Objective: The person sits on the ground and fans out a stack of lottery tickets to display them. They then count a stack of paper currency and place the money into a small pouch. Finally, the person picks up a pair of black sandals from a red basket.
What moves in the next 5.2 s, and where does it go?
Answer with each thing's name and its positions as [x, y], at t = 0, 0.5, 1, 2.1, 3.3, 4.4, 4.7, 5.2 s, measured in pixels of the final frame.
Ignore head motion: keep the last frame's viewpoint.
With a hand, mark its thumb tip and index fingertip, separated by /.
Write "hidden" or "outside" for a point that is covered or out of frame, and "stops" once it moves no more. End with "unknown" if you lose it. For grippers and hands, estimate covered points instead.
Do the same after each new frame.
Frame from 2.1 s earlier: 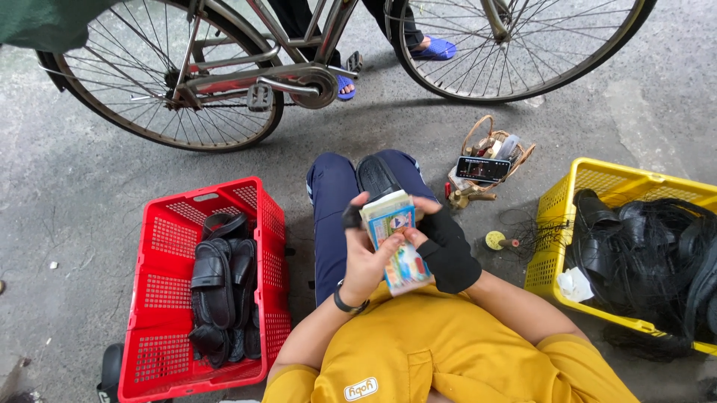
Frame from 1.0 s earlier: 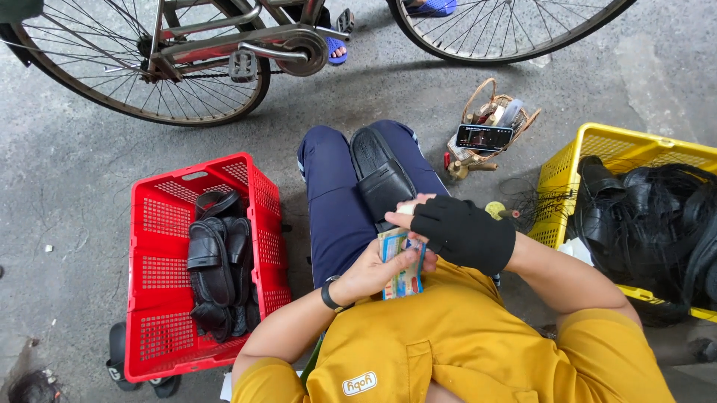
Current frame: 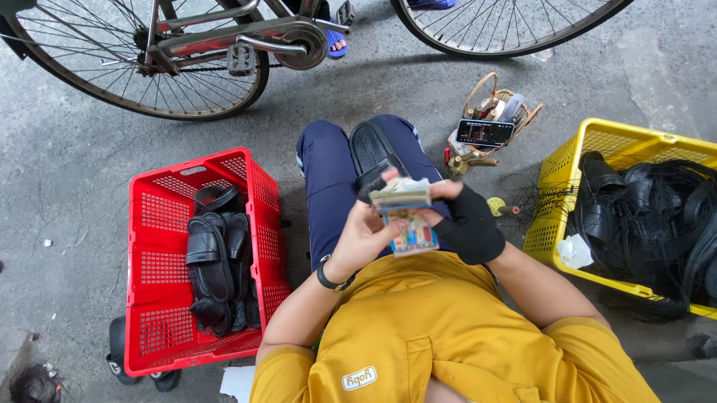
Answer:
stack of lottery tickets and banknotes: [407, 215] [418, 224] [416, 231] [422, 237] [421, 211] [414, 226] [398, 209] [386, 201]
left hand: [408, 220]/[393, 174] [402, 216]/[399, 201] [406, 251]/[404, 218] [401, 220]/[393, 183] [405, 247]/[400, 199] [405, 213]/[399, 202] [389, 203]/[381, 199] [373, 194]/[367, 192]
right hand: [421, 214]/[424, 187] [432, 217]/[424, 213] [433, 222]/[424, 213] [434, 219]/[420, 223] [437, 203]/[439, 175] [432, 212]/[418, 214] [420, 210]/[418, 187] [429, 213]/[419, 193]

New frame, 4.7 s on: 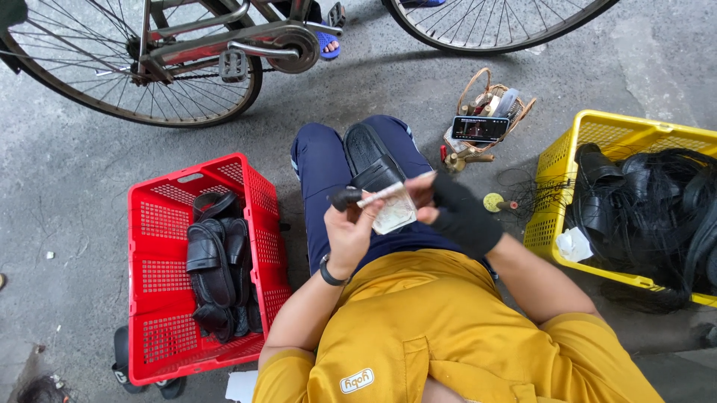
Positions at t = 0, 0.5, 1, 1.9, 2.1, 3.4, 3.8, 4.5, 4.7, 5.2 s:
stack of lottery tickets and banknotes: [391, 208] [378, 201] [389, 209] [394, 194] [394, 195] [418, 212] [420, 214] [427, 208] [425, 212] [414, 214]
left hand: [381, 202]/[373, 198] [365, 194]/[358, 193] [380, 203]/[372, 197] [381, 196]/[384, 179] [383, 198]/[390, 184] [399, 211]/[397, 204] [401, 213]/[399, 210] [404, 216]/[408, 209] [404, 220]/[409, 208] [391, 212]/[397, 205]
right hand: [412, 208]/[410, 186] [422, 211]/[412, 191] [400, 212]/[410, 210] [389, 220]/[381, 162] [395, 199]/[374, 168] [403, 217]/[406, 219] [408, 216]/[399, 209] [415, 211]/[408, 202] [407, 217]/[406, 213] [411, 202]/[401, 203]

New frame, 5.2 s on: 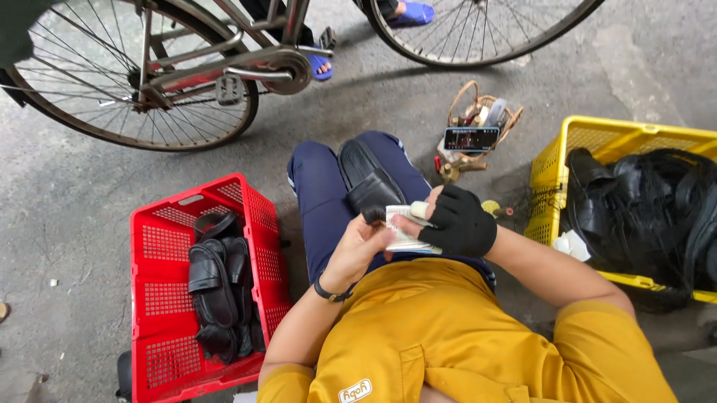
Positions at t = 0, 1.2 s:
left hand: [387, 228]/[393, 220] [405, 239]/[394, 221]
right hand: [405, 218]/[395, 219] [410, 235]/[420, 217]

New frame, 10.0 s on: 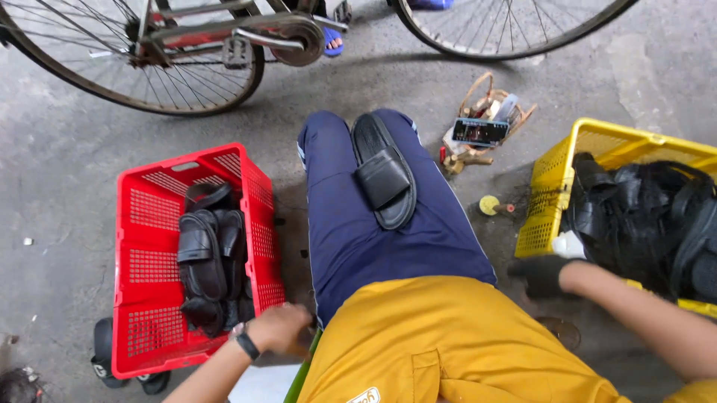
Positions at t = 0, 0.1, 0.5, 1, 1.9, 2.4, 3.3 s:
black slide sandal: [383, 171] [383, 171] [383, 171] [390, 167] [397, 171] [398, 172] [392, 178]
wooden-handled awl: [505, 207] [505, 207] [505, 207] [505, 207] hidden hidden [440, 173]
left hand: [309, 358]/[302, 331] [312, 345]/[306, 322] [321, 279]/[311, 268] [404, 193]/[387, 171] [412, 185]/[397, 177] [412, 189]/[399, 178] [411, 208]/[394, 181]

